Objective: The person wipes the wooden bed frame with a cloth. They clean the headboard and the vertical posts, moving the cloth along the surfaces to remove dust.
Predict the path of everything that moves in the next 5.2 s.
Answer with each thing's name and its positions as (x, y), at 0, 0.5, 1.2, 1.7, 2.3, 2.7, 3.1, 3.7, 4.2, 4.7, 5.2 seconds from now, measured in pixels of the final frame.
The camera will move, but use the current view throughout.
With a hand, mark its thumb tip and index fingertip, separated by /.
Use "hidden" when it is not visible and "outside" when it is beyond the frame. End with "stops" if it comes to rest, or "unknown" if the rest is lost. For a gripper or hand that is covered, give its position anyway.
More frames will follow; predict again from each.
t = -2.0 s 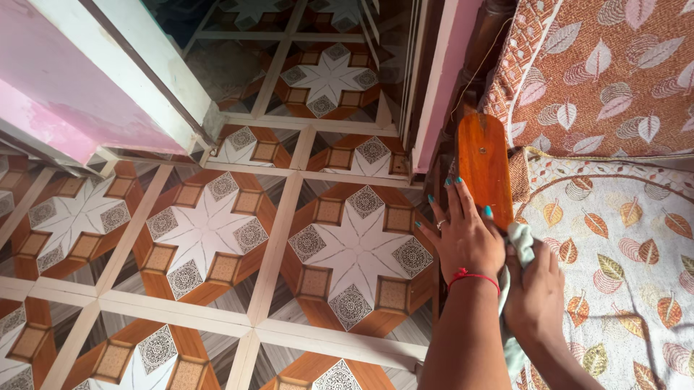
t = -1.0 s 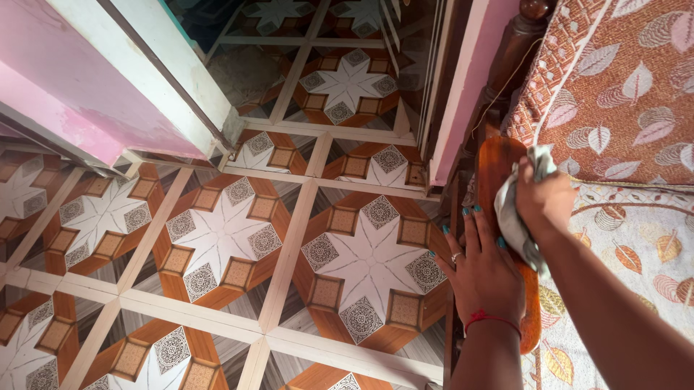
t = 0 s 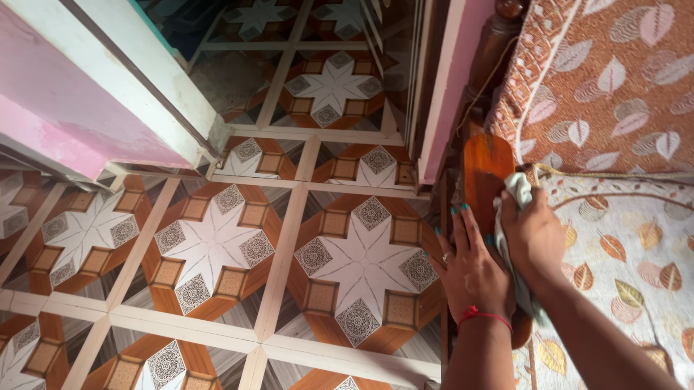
pale green cloth: (513, 211) (490, 162) (477, 162) (525, 206) (527, 225) (515, 188) (524, 210) (523, 234) (519, 217) (518, 213) (484, 250)
left hand: (480, 248)/(463, 203) (486, 240)/(462, 212) (484, 244)/(459, 210) (479, 243)/(460, 205) (486, 240)/(462, 203) (480, 236)/(459, 199) (486, 242)/(460, 202) (477, 245)/(456, 211) (475, 249)/(452, 212) (473, 259)/(453, 225) (460, 264)/(457, 244)
right hand: (504, 196)/(527, 202) (479, 136)/(489, 122) (458, 193)/(465, 158) (500, 200)/(530, 204) (504, 219)/(531, 216) (499, 183)/(524, 185) (502, 208)/(532, 202) (502, 228)/(526, 239) (499, 214)/(539, 212) (475, 222)/(511, 216) (481, 302)/(471, 263)

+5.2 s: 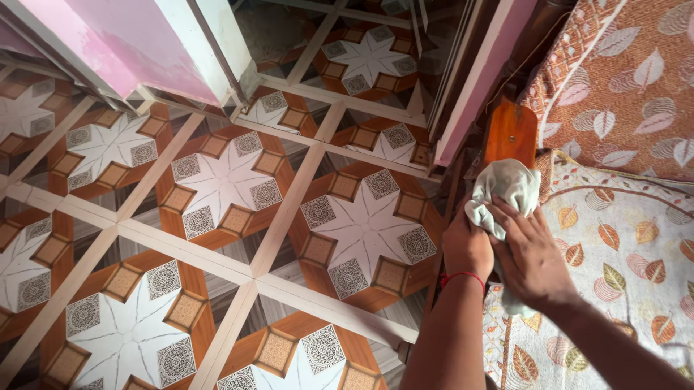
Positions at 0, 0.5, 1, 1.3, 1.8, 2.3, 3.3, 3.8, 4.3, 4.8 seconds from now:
pale green cloth: (506, 193) (515, 130) (497, 169) (499, 172) (546, 156) (535, 226) (540, 186) (523, 211) (528, 169) (534, 143)
left hand: (477, 209)/(477, 194) (489, 208)/(484, 192) (477, 192)/(468, 181) (480, 196)/(474, 191) (498, 197)/(487, 202) (494, 202)/(488, 203) (489, 200)/(484, 201) (482, 209)/(478, 215) (483, 204)/(484, 208) (487, 201)/(489, 210)
right hand: (493, 240)/(490, 205) (504, 151)/(502, 131) (481, 191)/(480, 172) (491, 195)/(491, 175) (533, 157)/(557, 147) (532, 226)/(552, 229) (534, 179)/(550, 191) (518, 215)/(541, 220) (525, 167)/(542, 178) (531, 139)/(552, 143)

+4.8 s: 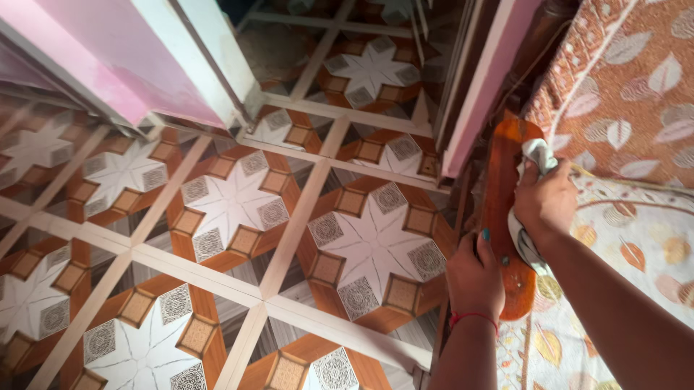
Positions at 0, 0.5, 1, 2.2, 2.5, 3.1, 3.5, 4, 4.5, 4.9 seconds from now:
pale green cloth: (534, 168) (541, 224) (523, 228) outside outside outside outside outside outside outside
left hand: (482, 236)/(486, 244) (491, 235)/(487, 239) (474, 204)/(471, 218) (456, 386)/(474, 383) (454, 387)/(481, 389) (473, 368)/(493, 349) (479, 358)/(491, 338) (475, 338)/(497, 326) (481, 358)/(500, 342) (475, 356)/(498, 355)
right hand: (530, 165)/(553, 168) (532, 231)/(559, 218) (516, 212)/(546, 211) outside outside outside outside (455, 387)/(473, 364) outside outside

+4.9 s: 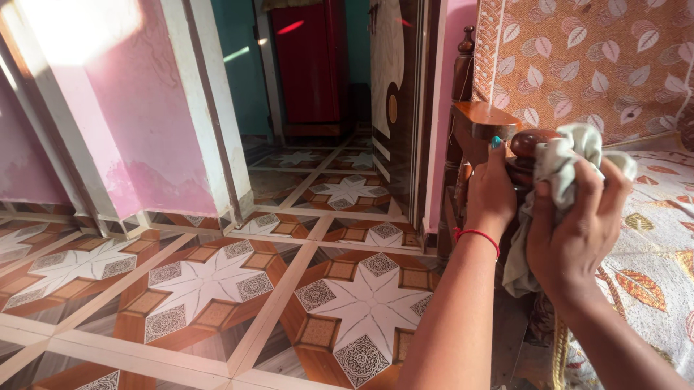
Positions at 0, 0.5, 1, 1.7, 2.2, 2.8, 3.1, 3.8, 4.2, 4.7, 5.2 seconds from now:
pale green cloth: (558, 173) (544, 165) (572, 175) (538, 180) (528, 131) (546, 203) (554, 182) (536, 148) (566, 120) (550, 128) (523, 184)
left hand: (497, 144)/(521, 174) (495, 165)/(499, 154) (505, 168)/(503, 154) (499, 159)/(502, 150) (480, 134)/(518, 150) (503, 143)/(506, 135) (495, 141)/(515, 154) (465, 148)/(474, 135) (558, 139)/(541, 88) (504, 101)/(513, 123) (501, 159)/(502, 129)
right hand: (547, 182)/(574, 160) (495, 119)/(530, 114) (501, 132)/(519, 118) (501, 123)/(534, 115) (522, 125)/(553, 106) (517, 227)/(534, 192) (519, 203)/(522, 166) (503, 169)/(535, 116) (569, 101)/(569, 80) (611, 110)/(578, 123) (573, 139)/(527, 140)

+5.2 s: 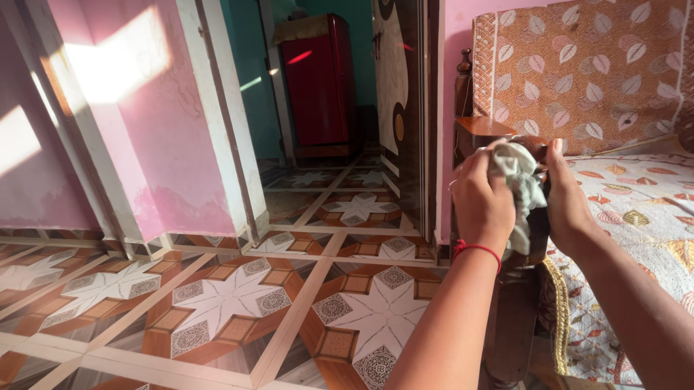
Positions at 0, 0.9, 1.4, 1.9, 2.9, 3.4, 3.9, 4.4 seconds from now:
pale green cloth: (518, 184) (508, 282) (505, 241) (496, 257) (518, 191) (502, 292) (502, 274) (520, 227)
left hand: (498, 163)/(497, 138) (479, 231)/(487, 247) (475, 198)/(481, 198) (467, 217)/(475, 219) (492, 150)/(494, 160) (476, 255)/(481, 254) (474, 242)/(482, 240) (489, 179)/(481, 179)
right hand: (560, 146)/(523, 149) (514, 152)/(509, 145) (519, 153)/(510, 147) (520, 153)/(513, 147) (526, 154)/(515, 146) (522, 154)/(512, 149) (527, 156)/(514, 152) (530, 157)/(515, 151)

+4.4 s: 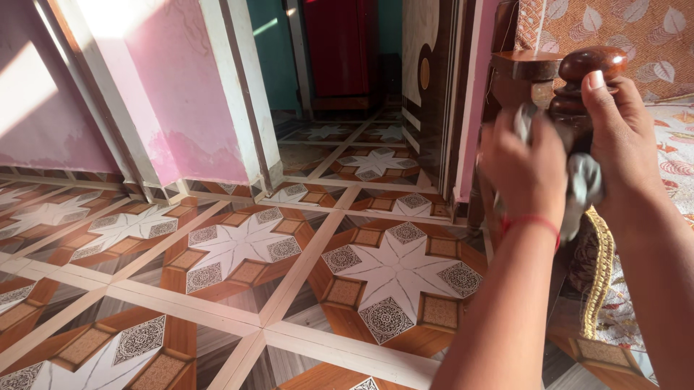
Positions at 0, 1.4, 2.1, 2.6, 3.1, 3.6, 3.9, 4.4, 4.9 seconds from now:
pale green cloth: (569, 173) (540, 234) (565, 160) (545, 229) (556, 205) (562, 142) (563, 140) (545, 244) (507, 290)
left hand: (537, 114)/(525, 115) (515, 186)/(516, 195) (539, 101)/(530, 108) (516, 155)/(514, 163) (525, 165)/(519, 167) (533, 84)/(530, 95) (545, 79)/(556, 95) (510, 192)/(528, 205) (488, 265)/(495, 270)

